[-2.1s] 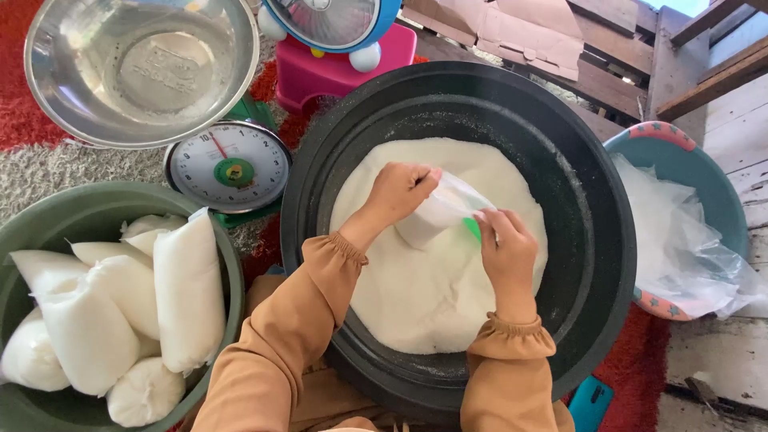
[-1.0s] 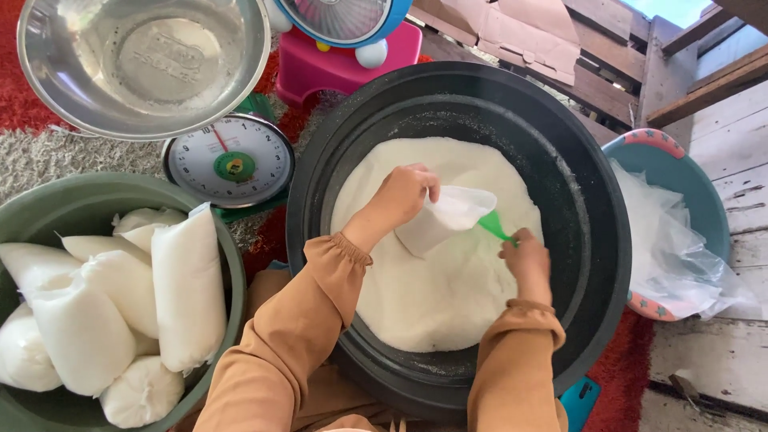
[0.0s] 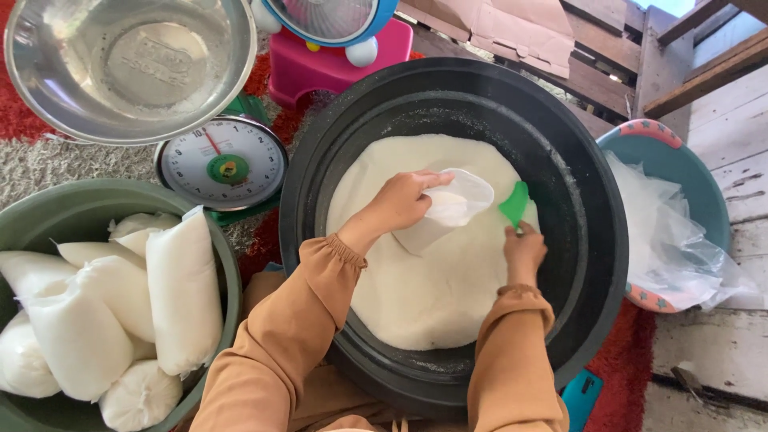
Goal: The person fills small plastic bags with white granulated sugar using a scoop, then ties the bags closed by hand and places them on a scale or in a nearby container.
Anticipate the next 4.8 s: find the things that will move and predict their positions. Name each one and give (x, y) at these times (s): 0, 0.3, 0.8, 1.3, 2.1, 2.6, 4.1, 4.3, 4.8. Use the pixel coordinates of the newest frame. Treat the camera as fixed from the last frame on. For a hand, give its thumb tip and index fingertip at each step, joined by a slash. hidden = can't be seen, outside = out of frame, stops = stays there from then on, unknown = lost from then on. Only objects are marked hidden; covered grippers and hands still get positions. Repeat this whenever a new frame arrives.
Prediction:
green plastic scoop: (516, 205) (493, 190) (510, 163) (512, 176) (498, 186) (496, 185) (496, 186) (495, 185) (485, 180)
left hand: (421, 197)/(453, 180) (426, 202)/(455, 173) (434, 199)/(456, 161) (435, 196)/(454, 159) (432, 199)/(449, 166) (431, 199)/(450, 167) (434, 198)/(453, 163) (436, 197)/(455, 158) (434, 197)/(449, 166)
right hand: (510, 229)/(519, 224) (495, 217)/(495, 213) (529, 211)/(529, 194) (536, 232)/(539, 210) (527, 235)/(531, 218) (526, 234)/(529, 219) (526, 238)/(526, 221) (527, 236)/(525, 218) (510, 228)/(512, 214)

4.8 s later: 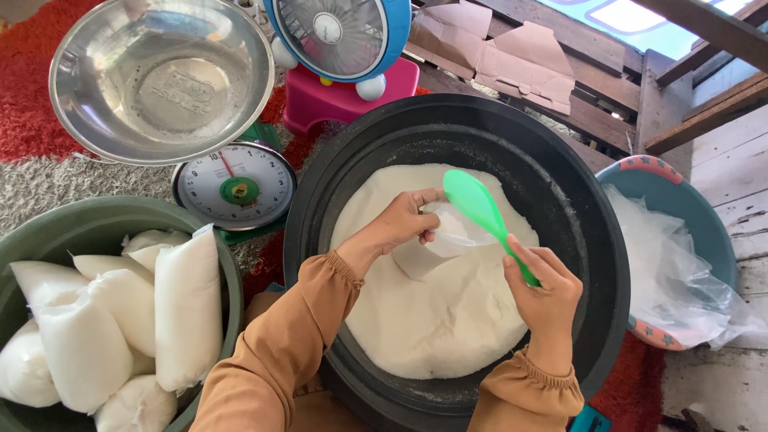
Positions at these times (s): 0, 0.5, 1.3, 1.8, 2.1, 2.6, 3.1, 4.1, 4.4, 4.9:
clear plastic bag of sugar: (443, 239) (448, 234) (443, 240) (439, 241) (441, 248) (445, 265) (507, 270) (530, 281) (511, 270) (480, 269)
green plastic scoop: (480, 208) (516, 195) (481, 232) stops
left hand: (434, 223)/(450, 195) (433, 222)/(457, 189) (436, 231)/(467, 198) (443, 221)/(447, 174) (453, 232)/(440, 229) (475, 248)/(474, 245) (456, 230)/(461, 226) (443, 238)/(448, 233) (449, 237)/(474, 262) (442, 214)/(437, 224)
right hand: (507, 255)/(508, 241) (531, 250)/(535, 231) (472, 249)/(474, 252) (484, 246)/(485, 254) (475, 252)/(475, 255) (447, 242)/(452, 226) (621, 284)/(567, 296) (665, 327)/(597, 319) (630, 315)/(565, 308) (572, 318)/(508, 321)

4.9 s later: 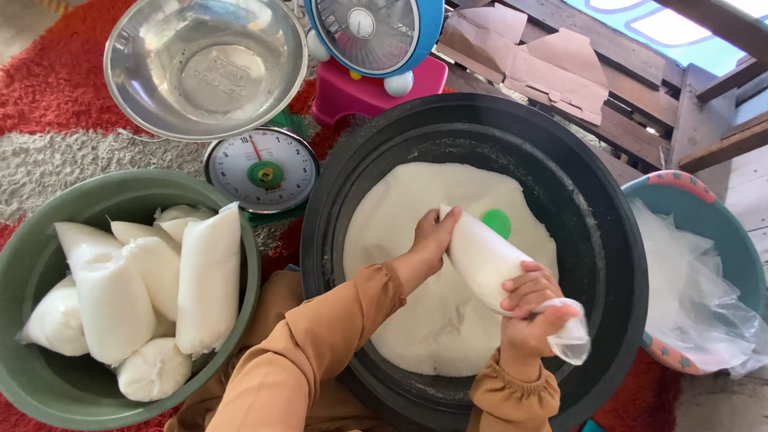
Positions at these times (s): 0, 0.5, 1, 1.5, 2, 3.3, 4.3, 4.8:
clear plastic bag of sugar: (490, 264) (505, 283) (514, 278) (510, 277) (511, 280) (512, 306) (238, 59) (218, 70)
left hand: (457, 210)/(452, 220) (505, 248)/(529, 257) (461, 190)/(463, 222) (453, 233)/(447, 234) (455, 185)/(487, 214) (461, 256)/(455, 245) outside outside/(165, 15)
right hand: (576, 314)/(512, 314) (595, 300)/(537, 311) (617, 299)/(556, 308) (612, 295)/(556, 302) (619, 292)/(565, 299) (639, 355)/(566, 352) (297, 71)/(305, 83) (258, 85)/(268, 84)

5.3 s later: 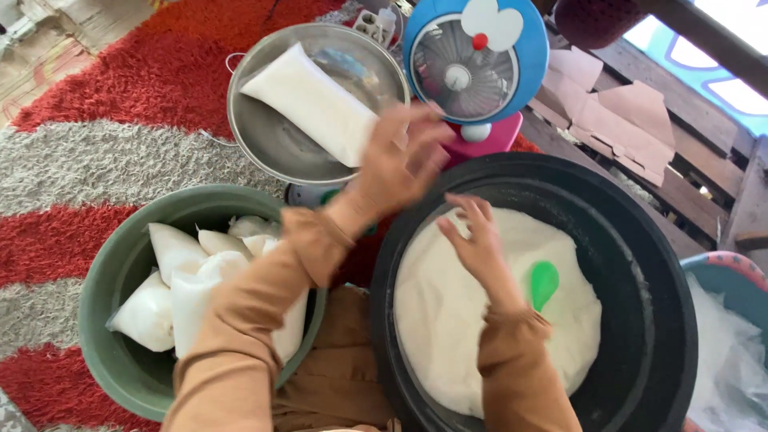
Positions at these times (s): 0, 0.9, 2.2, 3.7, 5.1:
clear plastic bag of sugar: (312, 104) (312, 104) (316, 98) (544, 300) (526, 311)
left hand: (446, 152)/(450, 129) (492, 272)/(491, 256) (484, 250)/(478, 240) (497, 252)/(495, 250) (563, 305)/(555, 297)
right hand: (438, 222)/(447, 198) (512, 310)/(519, 306) (370, 109)/(366, 94) (627, 301)/(576, 316) (563, 320)/(554, 325)

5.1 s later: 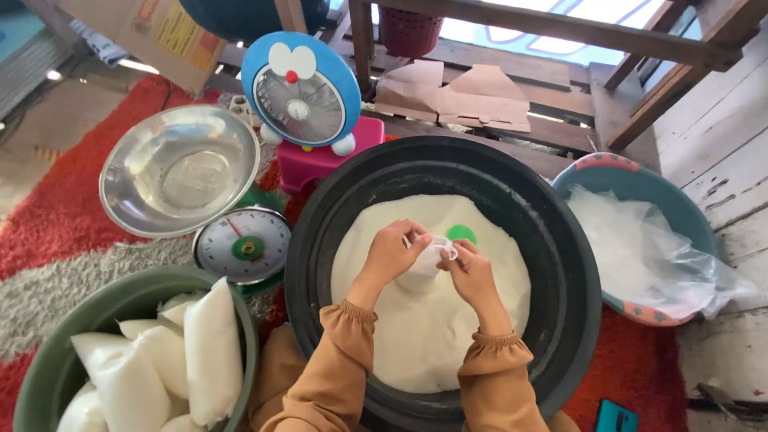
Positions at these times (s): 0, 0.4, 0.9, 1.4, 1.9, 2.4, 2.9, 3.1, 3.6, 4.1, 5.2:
clear plastic bag of sugar: (422, 263) (416, 261) (426, 253) (416, 254) (417, 251) (415, 251) (406, 252) (408, 251) (410, 251) (410, 252) (410, 257)
green plastic scoop: (462, 238) (462, 238) (462, 238) (465, 247) (476, 276) (423, 326) (452, 238) (436, 221) (426, 218) (413, 219) (382, 244)
left hand: (429, 239)/(423, 236) (413, 230)/(414, 227) (422, 239)/(421, 235) (400, 236)/(413, 222) (400, 245)/(417, 218) (397, 246)/(413, 217) (395, 247)/(414, 216) (394, 247)/(414, 214) (395, 246)/(410, 216) (394, 247)/(413, 215) (398, 223)/(398, 221)
right hand: (441, 253)/(440, 262) (447, 250)/(450, 252) (466, 245)/(464, 238) (468, 289)/(475, 285) (505, 284)/(512, 284) (460, 323)/(460, 322) (513, 259)/(512, 277) (497, 244)/(492, 259) (486, 245)/(486, 244) (483, 245)/(480, 242) (431, 256)/(427, 248)

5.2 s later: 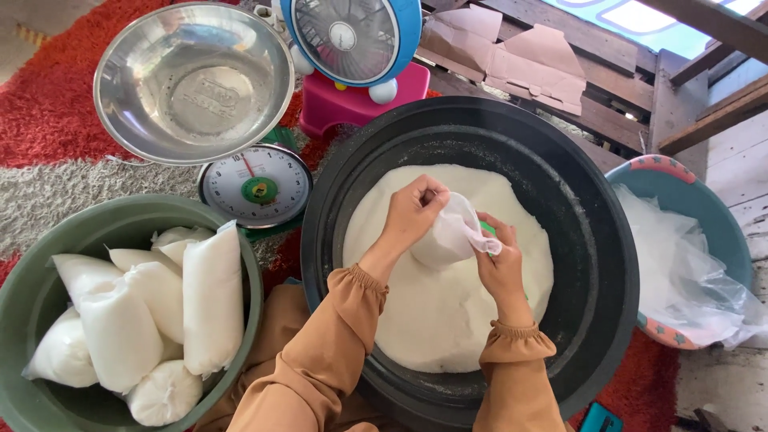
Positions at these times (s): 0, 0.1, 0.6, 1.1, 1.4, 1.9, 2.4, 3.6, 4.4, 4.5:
clear plastic bag of sugar: (449, 235) (450, 234) (458, 242) (501, 261) (520, 268) (515, 265) (508, 284) (519, 303) stops
left hand: (444, 196)/(444, 194) (447, 196)/(447, 193) (473, 226)/(477, 238) (513, 258)/(529, 229) (502, 262)/(512, 224) (468, 221)/(457, 231) (498, 238)/(516, 250) (494, 270)/(471, 310) (475, 241)/(465, 235) (493, 249)/(499, 269)
right hand: (471, 238)/(468, 228) (472, 235)/(473, 220) (455, 238)/(463, 215) (564, 242)/(521, 251) (615, 278)/(570, 266) (627, 303)/(582, 280) (614, 303)/(566, 286) (683, 331)/(623, 310) (655, 336)/(598, 314) (663, 335)/(603, 313)

